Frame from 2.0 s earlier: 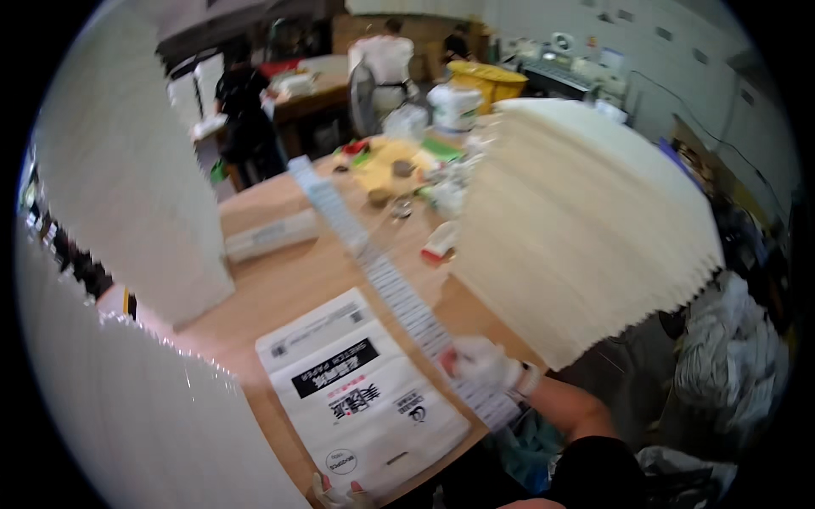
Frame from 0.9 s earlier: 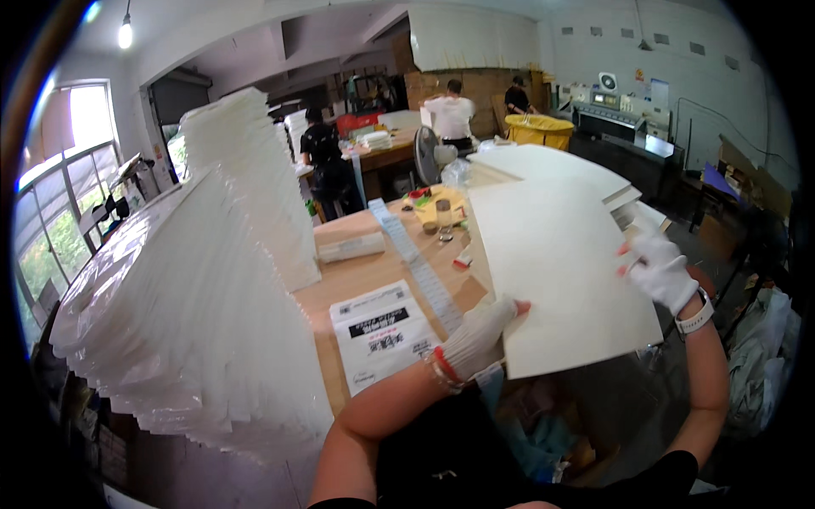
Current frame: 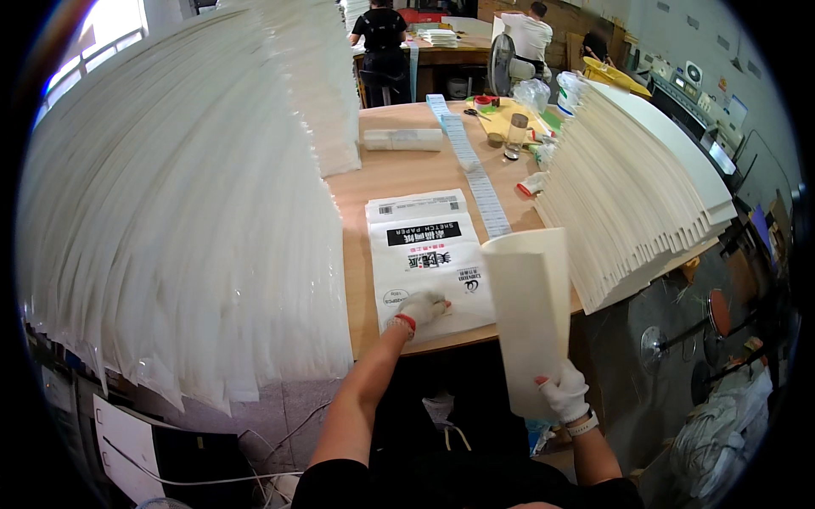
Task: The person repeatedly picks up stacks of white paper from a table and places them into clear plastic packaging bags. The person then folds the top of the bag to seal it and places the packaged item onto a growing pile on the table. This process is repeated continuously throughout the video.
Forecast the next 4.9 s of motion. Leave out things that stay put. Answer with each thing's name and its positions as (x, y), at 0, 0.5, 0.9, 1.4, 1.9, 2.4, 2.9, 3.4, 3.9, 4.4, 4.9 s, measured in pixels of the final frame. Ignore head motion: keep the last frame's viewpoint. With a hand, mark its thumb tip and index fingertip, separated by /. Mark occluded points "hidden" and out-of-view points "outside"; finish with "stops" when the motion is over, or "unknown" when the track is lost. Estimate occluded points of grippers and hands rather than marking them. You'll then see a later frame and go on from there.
bundle of white paper: (530, 318) (476, 330) (484, 293) (486, 309) (476, 296) hidden hidden hidden hidden hidden hidden
printed plastic sketch paper bag: (429, 262) (426, 251) (471, 227) (466, 246) (474, 291) (454, 300) (450, 311) (449, 313) (445, 314) (444, 317) (449, 321)
long strip of sticker labels: (476, 181) (476, 181) (476, 181) (476, 181) (476, 181) (476, 181) (476, 181) (499, 215) (495, 207) (521, 215) (521, 215)
left hand: (447, 302)/(442, 301) (490, 269)/(483, 261) (444, 322)/(430, 297) (463, 325)/(453, 306) (454, 365)/(458, 369) (435, 384)/(433, 386) (408, 398)/(406, 394) (483, 354)/(482, 360) (520, 316)/(518, 324) (408, 393)/(400, 380) (398, 409)/(390, 400)
right hand: (539, 379)/(545, 361) (469, 314)/(479, 303) (485, 292)/(493, 278) (489, 324)/(496, 298) (477, 349)/(476, 331) (455, 359)/(453, 342) (511, 397)/(514, 393) (543, 325)/(545, 319) (558, 323)/(556, 316) (415, 258)/(414, 261) (407, 254)/(408, 256)

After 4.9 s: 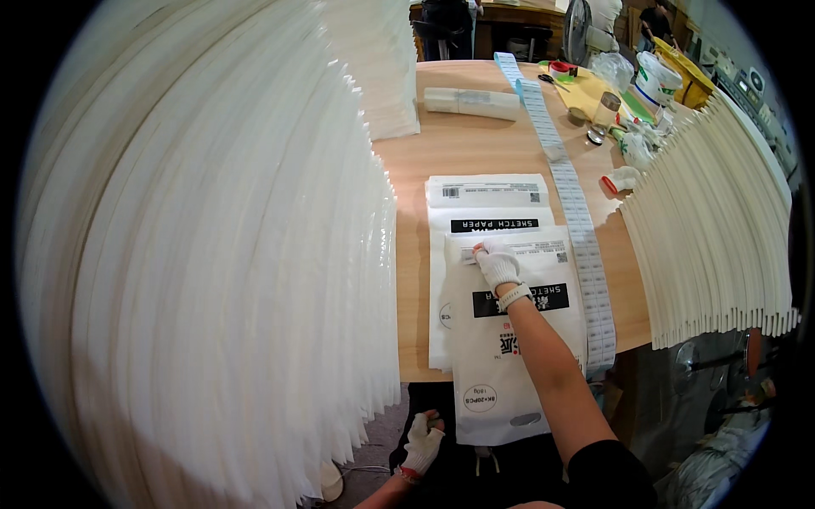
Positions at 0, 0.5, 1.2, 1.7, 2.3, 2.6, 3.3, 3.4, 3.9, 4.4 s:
bundle of white paper: (777, 191) (777, 191) (777, 191) (777, 191) (778, 188) (782, 181) (712, 341) (691, 352) (604, 351) (541, 333)
printed plastic sketch paper bag: (484, 220) (484, 220) (484, 220) (484, 220) (484, 220) (484, 220) (484, 220) (484, 220) (499, 271) (515, 265)
left hand: (440, 424)/(432, 413) (466, 429)/(465, 429) unknown
right hand: (477, 250)/(476, 251) (498, 253)/(512, 238) (728, 280)/(710, 193) unknown

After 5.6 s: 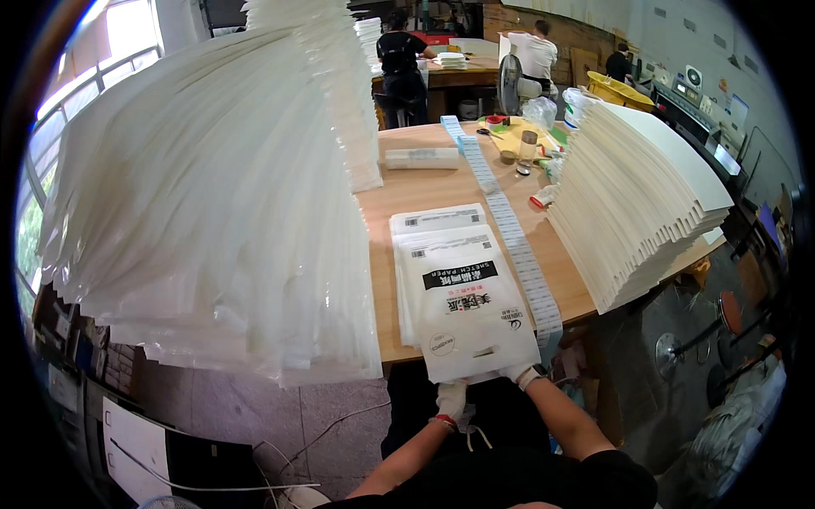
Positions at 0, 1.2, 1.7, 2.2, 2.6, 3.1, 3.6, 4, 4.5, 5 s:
printed plastic sketch paper bag: (469, 302) (461, 319) (461, 319) (454, 320) (456, 325) (459, 322) (458, 291) (252, 50) (148, 131) hidden
small white sticker label: hidden hidden (556, 329) (433, 264) (416, 264) (416, 265) hidden hidden hidden hidden
left hand: (465, 377)/(452, 378) (546, 331)/(545, 332) (544, 327)/(547, 330) (433, 385)/(428, 377) (409, 406)/(403, 399) (431, 395)/(434, 395) (478, 337)/(475, 334) unknown
right hand: (487, 355)/(492, 346) (562, 336)/(562, 334) (563, 336)/(562, 331) (431, 263)/(431, 267) (420, 259)/(421, 262) (420, 258)/(427, 247) (496, 343)/(499, 324) (452, 53)/(420, 49) (246, 24)/(250, 59) (695, 203)/(697, 181)

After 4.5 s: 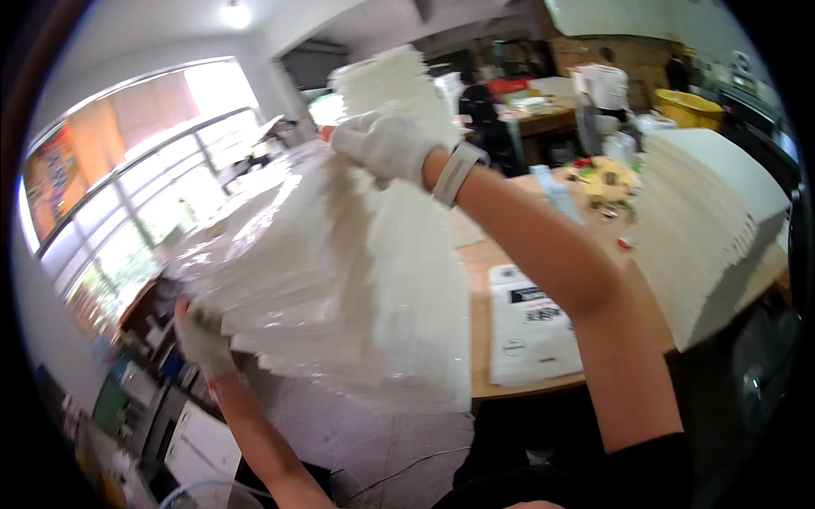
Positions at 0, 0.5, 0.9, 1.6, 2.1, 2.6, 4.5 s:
bundle of white paper: (726, 165) (713, 156) (720, 156) (680, 303) (639, 331) (576, 382) hidden
printed plastic sketch paper bag: (535, 322) (535, 322) (535, 322) (535, 322) (531, 320) (533, 318) (543, 356)
long strip of sticker labels: (558, 195) (558, 195) (558, 195) (558, 195) (558, 195) (558, 195) (585, 276)
left hand: (182, 306)/(189, 298) (460, 439)/(462, 430) (618, 361)/(617, 355) (625, 395)/(617, 338) (544, 363)/(535, 363) (552, 298)/(550, 298) (503, 442)/(504, 436)
right hand: (331, 133)/(339, 155) (742, 214)/(741, 189) (752, 192)/(755, 191) (680, 369)/(672, 354) (640, 385)/(646, 367) (584, 393)/(592, 384) (631, 377)/(635, 382)

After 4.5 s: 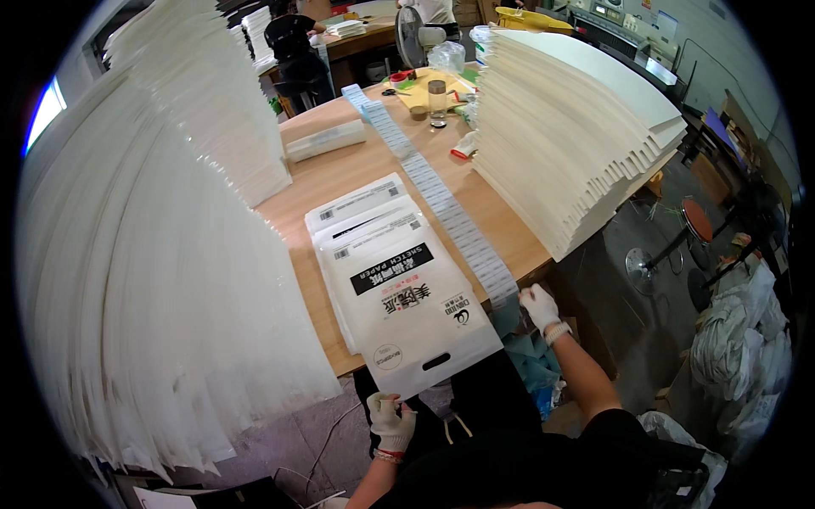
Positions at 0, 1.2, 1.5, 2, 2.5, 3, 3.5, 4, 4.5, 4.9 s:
printed plastic sketch paper bag: (407, 299) (401, 296) (408, 305) (409, 305) (404, 296) (361, 217) hidden hidden hidden hidden
bundle of white paper: (599, 70) (599, 70) (599, 70) (599, 70) (599, 70) (599, 70) (599, 70) (599, 70) (599, 61) (631, 160)
long strip of sticker labels: (436, 195) (424, 181) stops
left hand: (401, 402)/(399, 397) (393, 384)/(384, 377) (380, 409)/(371, 405) (390, 396)/(382, 394) (379, 370)/(384, 365) (391, 432)/(368, 412) unknown
right hand: (517, 297)/(523, 300) (362, 250)/(362, 253) (350, 250)/(352, 252) (350, 251)/(353, 252) (386, 251)/(390, 240) (435, 265)/(426, 249) unknown

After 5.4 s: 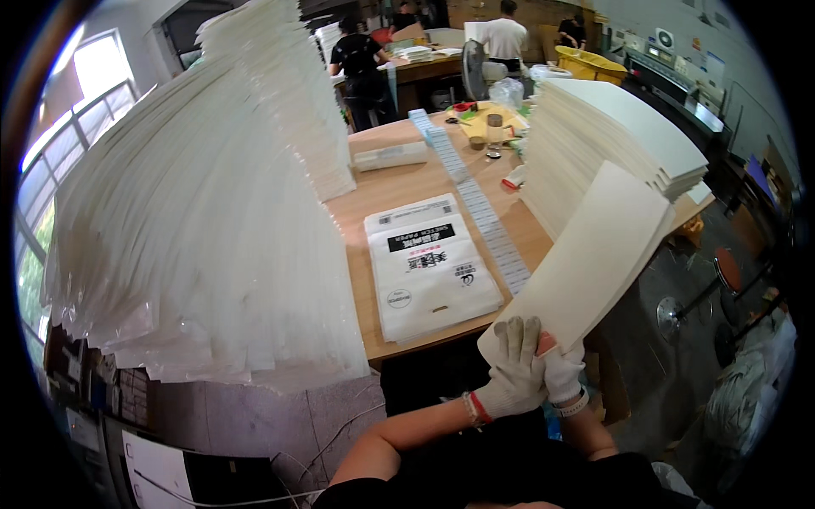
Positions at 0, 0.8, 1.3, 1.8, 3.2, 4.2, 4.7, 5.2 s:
bundle of white paper: (586, 261) (478, 337) (463, 274) (476, 258) hidden hidden hidden hidden
printed plastic sketch paper bag: (429, 263) (419, 264) (427, 226) (456, 221) (450, 308) (446, 309) (444, 318) (451, 318)
long strip of sticker labels: (474, 200) (474, 200) (474, 200) (474, 200) (485, 222) (475, 210) stops
small white sticker label: hidden hidden hidden hidden hidden (509, 277) (399, 266) (399, 266)
left hand: (544, 367)/(542, 326) (437, 246)/(437, 257) (452, 287)/(444, 264) (467, 316)/(466, 308) (434, 399)/(429, 391) (508, 325)/(504, 322) (409, 405)/(402, 401) (420, 397)/(420, 400)
right hand: (546, 331)/(561, 305) (495, 351)/(504, 342) (454, 269)/(463, 253) (469, 269)/(476, 253) (539, 320)/(549, 322) (514, 279)/(511, 277) (402, 263)/(403, 265) (402, 263)/(404, 264)

